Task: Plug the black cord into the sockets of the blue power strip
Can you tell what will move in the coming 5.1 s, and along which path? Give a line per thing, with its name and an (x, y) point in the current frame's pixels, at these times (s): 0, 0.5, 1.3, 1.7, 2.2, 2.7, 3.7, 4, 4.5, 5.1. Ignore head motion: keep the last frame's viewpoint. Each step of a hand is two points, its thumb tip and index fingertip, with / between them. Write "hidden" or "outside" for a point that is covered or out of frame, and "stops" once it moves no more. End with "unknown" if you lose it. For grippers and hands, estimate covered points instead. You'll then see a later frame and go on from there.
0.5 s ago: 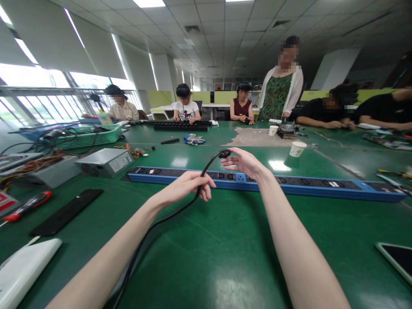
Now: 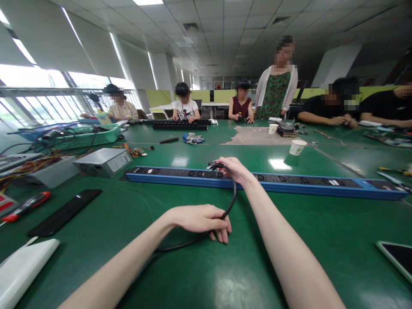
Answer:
black power cord with plug: (209, 232) (200, 246) (198, 247) (211, 231) (226, 243) (221, 246) (243, 240) stops
left hand: (235, 228)/(234, 238) (189, 177)/(191, 171) (189, 182)/(194, 173) stops
right hand: (217, 160)/(216, 164) (209, 167)/(212, 167) (205, 171)/(207, 167) (236, 137)/(240, 137) (241, 169)/(244, 169) (237, 172)/(241, 172) (275, 175)/(275, 171) (271, 174)/(270, 172) (273, 177)/(273, 174) (273, 176)/(273, 174)

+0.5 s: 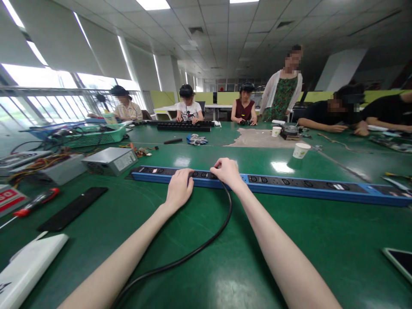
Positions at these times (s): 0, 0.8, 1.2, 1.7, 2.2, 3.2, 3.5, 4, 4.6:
black power cord with plug: (203, 246) (201, 247) (216, 231) (229, 244) (224, 246) (246, 241) stops
right hand: (213, 168)/(216, 168) (209, 172)/(211, 169) (241, 139)/(245, 139) (245, 171)/(248, 171) (241, 174)/(245, 174) (279, 177)/(279, 173) (274, 177)/(274, 174) (276, 179)/(277, 176) (277, 178)/(277, 177)

